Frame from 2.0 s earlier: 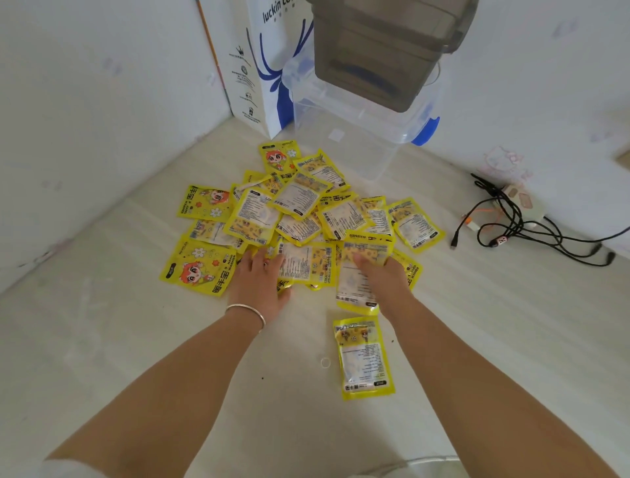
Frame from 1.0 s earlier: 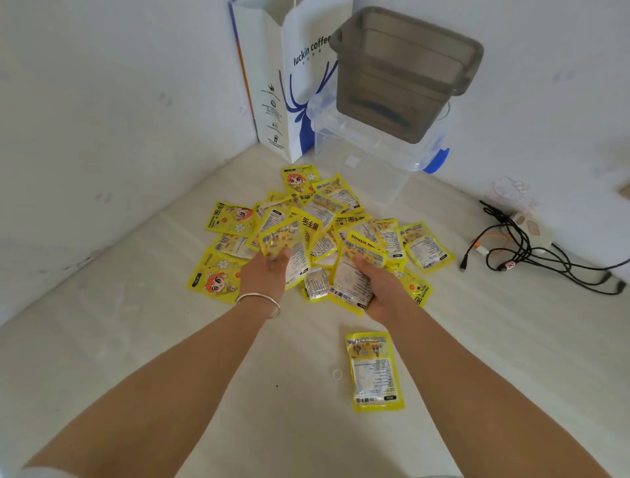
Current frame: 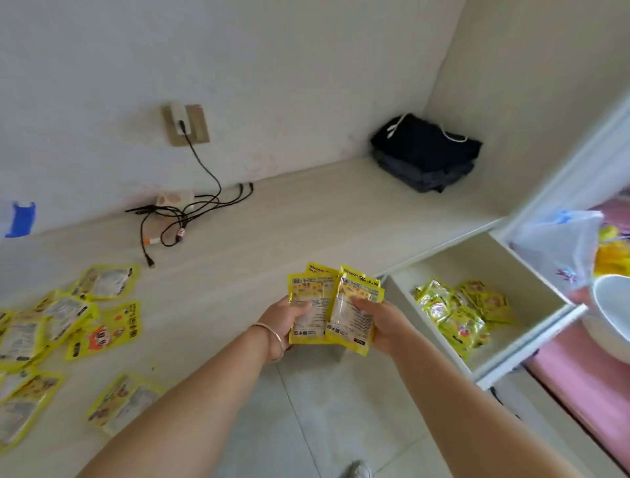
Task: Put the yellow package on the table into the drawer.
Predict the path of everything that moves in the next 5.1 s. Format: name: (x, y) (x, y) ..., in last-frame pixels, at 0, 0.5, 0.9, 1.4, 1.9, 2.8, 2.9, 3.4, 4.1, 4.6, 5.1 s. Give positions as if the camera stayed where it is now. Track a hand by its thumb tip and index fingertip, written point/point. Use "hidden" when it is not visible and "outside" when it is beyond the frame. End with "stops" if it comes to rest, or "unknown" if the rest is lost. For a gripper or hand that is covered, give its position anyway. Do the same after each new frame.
yellow hand warmer packets: (352, 310) (475, 298) (489, 294) (487, 314) (477, 307) stops
yellow hand warmer packets: (311, 307) (451, 275) (465, 275) (454, 284) (460, 275) stops
yellow hand warmer packets: (22, 340) (22, 340) (22, 340) (22, 340) (22, 340) (22, 340) (22, 340) (22, 340) (22, 340) (22, 340) outside
left hand: (311, 306)/(316, 299) (450, 271)/(448, 275) (461, 282)/(454, 278) (450, 288)/(440, 283) (443, 286)/(434, 279) (426, 245)/(423, 238) (406, 247)/(396, 235) (217, 326)/(192, 315) outside outside outside
right hand: (347, 303)/(346, 299) (480, 282)/(479, 296) (491, 297)/(490, 299) (487, 313)/(488, 321) (489, 321)/(500, 327) (459, 254)/(456, 245) (436, 251)/(437, 237) (270, 308)/(266, 281) (31, 388)/(39, 356) outside outside

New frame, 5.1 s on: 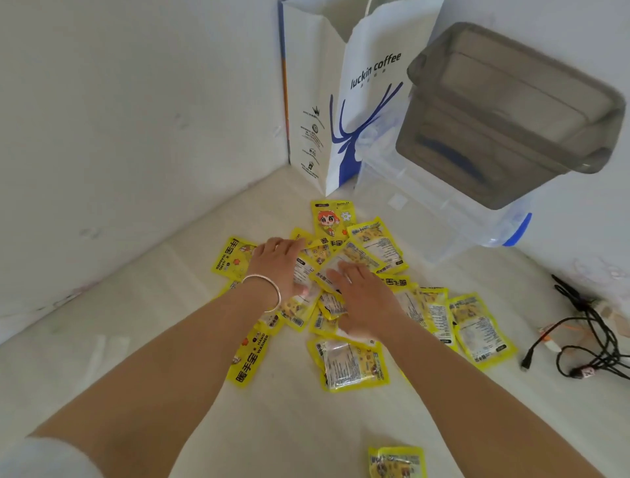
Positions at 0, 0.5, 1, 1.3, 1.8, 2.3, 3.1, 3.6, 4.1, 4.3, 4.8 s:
yellow hand warmer packets: (300, 291) (296, 273) (334, 318) (436, 416) outside outside outside outside outside stops
yellow hand warmer packets: (346, 266) (335, 273) (432, 333) outside outside hidden outside outside outside stops
left hand: (308, 285)/(302, 234) (308, 275)/(286, 270) (335, 306)/(342, 316) (441, 414)/(438, 417) outside outside outside outside outside outside outside
right hand: (336, 312)/(328, 263) (350, 300)/(334, 273) (430, 321)/(408, 316) (552, 469)/(526, 440) outside unknown

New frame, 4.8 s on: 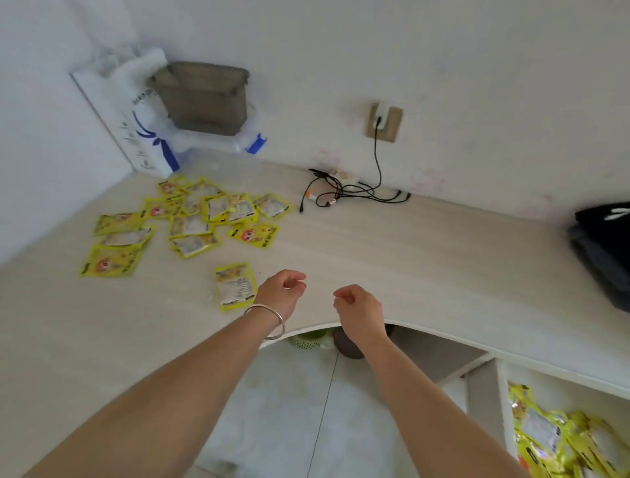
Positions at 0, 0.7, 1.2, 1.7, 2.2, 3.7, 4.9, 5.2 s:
yellow hand warmer packets: (235, 286) (229, 286) (232, 266) (253, 240) (254, 241) (457, 345) outside outside
yellow hand warmer packets: (194, 244) (194, 244) (194, 244) (202, 244) (191, 229) (419, 309) (559, 445) (565, 445)
left hand: (302, 287)/(307, 279) (176, 261)/(181, 255) (188, 241)/(192, 236) (205, 252)/(196, 221) (184, 228)/(188, 218) (431, 321)/(430, 320) (572, 440)/(540, 418) (561, 425)/(553, 414)
right hand: (341, 299)/(333, 292) (221, 281)/(239, 267) (232, 262)/(230, 236) (244, 241)/(250, 225) (241, 244)/(263, 230) (450, 333)/(447, 331) outside outside

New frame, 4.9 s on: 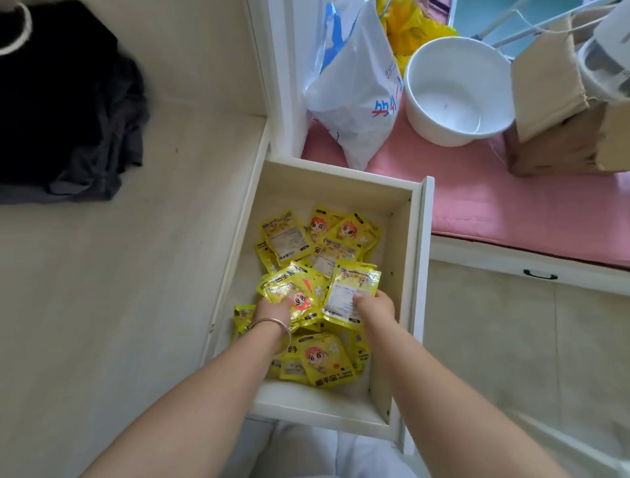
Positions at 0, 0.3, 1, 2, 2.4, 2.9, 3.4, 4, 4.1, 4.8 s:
yellow hand warmer packets: (350, 293) (346, 284) (345, 273) stops
left hand: (290, 291)/(271, 300) (277, 297)/(266, 289) (262, 361)/(262, 353) unknown
right hand: (357, 298)/(359, 292) (364, 303)/(370, 293) (288, 338)/(281, 348) outside unknown

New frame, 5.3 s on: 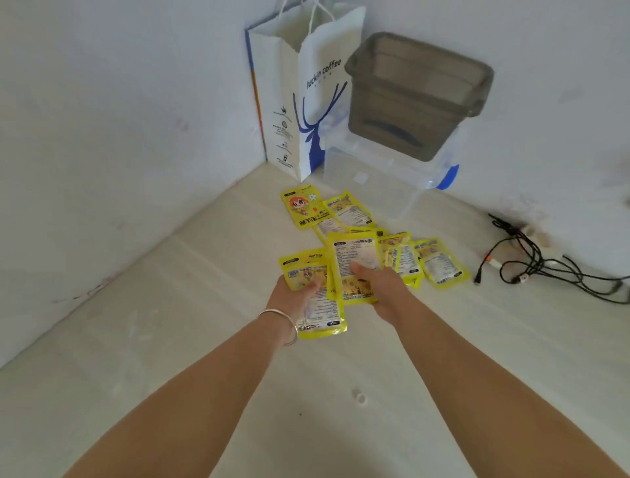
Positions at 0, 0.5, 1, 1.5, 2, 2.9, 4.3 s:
yellow hand warmer packets: (313, 294) (527, 418) outside outside outside outside outside
yellow hand warmer packets: (355, 266) (597, 464) outside outside outside outside outside
left hand: (324, 281)/(320, 280) (533, 421)/(523, 396) outside outside outside outside (386, 300)/(382, 288)
right hand: (344, 269)/(344, 268) (572, 448)/(568, 440) outside outside outside outside (457, 314)/(451, 316)

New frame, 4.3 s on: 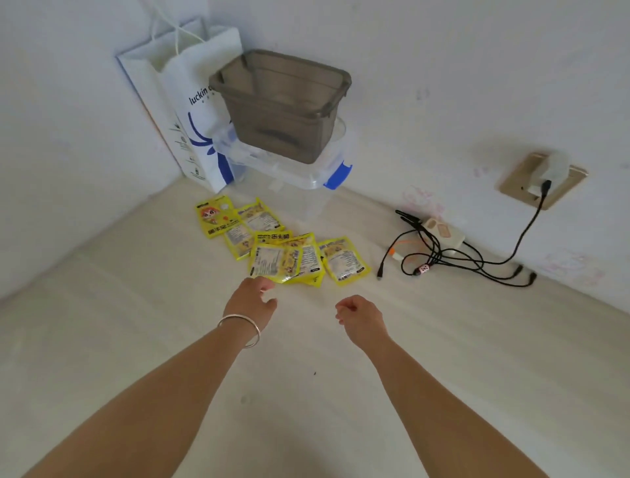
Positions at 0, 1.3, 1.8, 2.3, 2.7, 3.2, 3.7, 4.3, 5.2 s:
yellow hand warmer packets: (274, 261) (280, 250) (279, 247) (283, 244) (368, 295) outside outside outside outside
yellow hand warmer packets: (344, 260) (341, 256) (309, 271) (338, 276) (410, 316) outside outside outside outside
left hand: (274, 299)/(274, 288) (264, 264)/(269, 236) (273, 258)/(268, 238) (281, 246)/(275, 239) (368, 298)/(373, 298) outside outside outside outside
right hand: (342, 307)/(335, 309) (302, 264)/(334, 238) (302, 273)/(315, 255) (336, 271)/(346, 279) (402, 311)/(400, 309) outside outside outside outside

